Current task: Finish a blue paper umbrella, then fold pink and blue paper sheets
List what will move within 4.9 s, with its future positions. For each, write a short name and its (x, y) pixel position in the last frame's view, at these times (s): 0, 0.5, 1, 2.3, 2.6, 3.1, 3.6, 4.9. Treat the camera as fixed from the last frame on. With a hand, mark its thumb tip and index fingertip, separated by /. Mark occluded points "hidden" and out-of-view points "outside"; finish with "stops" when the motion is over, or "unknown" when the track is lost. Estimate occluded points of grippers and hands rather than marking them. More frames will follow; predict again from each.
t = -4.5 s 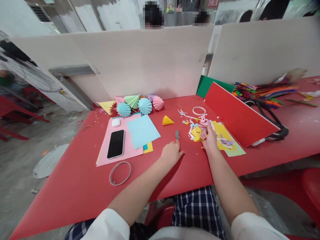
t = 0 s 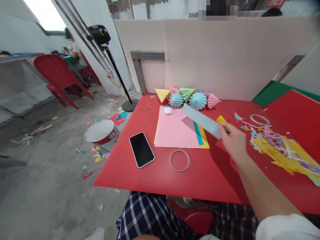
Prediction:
light blue paper sheet: (202, 121) (231, 147) (236, 146) (235, 144) (236, 144) (229, 143) (230, 143) (238, 145)
right hand: (220, 127)/(218, 125) (251, 150)/(250, 148) (249, 152)/(247, 150) (242, 153)/(239, 147) (243, 154)/(239, 149) (233, 151)/(229, 145) (237, 151)/(233, 146) (239, 157)/(235, 150)

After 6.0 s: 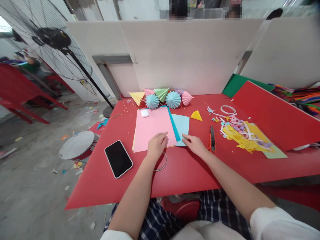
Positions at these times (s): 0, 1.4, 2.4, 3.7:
black smartphone: (118, 159) (109, 152) (122, 161) (160, 125)
light blue paper sheet: (181, 129) (186, 122) stops
pink paper sheet: (153, 128) hidden (149, 127) (170, 132)
left hand: (167, 137)/(168, 133) (133, 142)/(126, 137) (129, 143)/(116, 136) (143, 114)/(138, 111)

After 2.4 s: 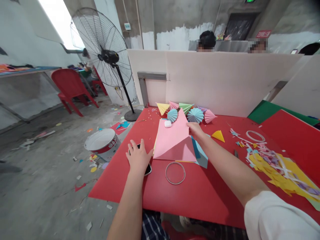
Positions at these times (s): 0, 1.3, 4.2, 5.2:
black smartphone: (144, 163) (177, 136) stops
pink paper sheet: (173, 137) (195, 146) outside (272, 168)
thin tape ring: (175, 173) (175, 173) (179, 178) (223, 166)
left hand: (152, 147)/(142, 139) (166, 124)/(161, 120) (175, 168)/(174, 169) (222, 147)/(217, 142)
right hand: (183, 121)/(183, 122) (206, 135)/(203, 137) (277, 153)/(265, 147) (254, 149)/(234, 145)

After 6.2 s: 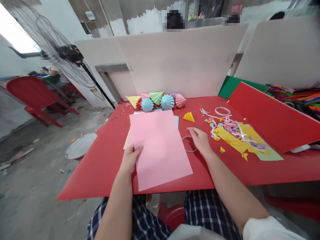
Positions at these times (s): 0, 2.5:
pink paper sheet: (158, 148) (119, 123)
thin tape ring: (190, 143) (206, 122)
left hand: (145, 147)/(143, 143) (122, 139)/(124, 132)
right hand: (191, 129)/(187, 130) (206, 125)/(205, 125)

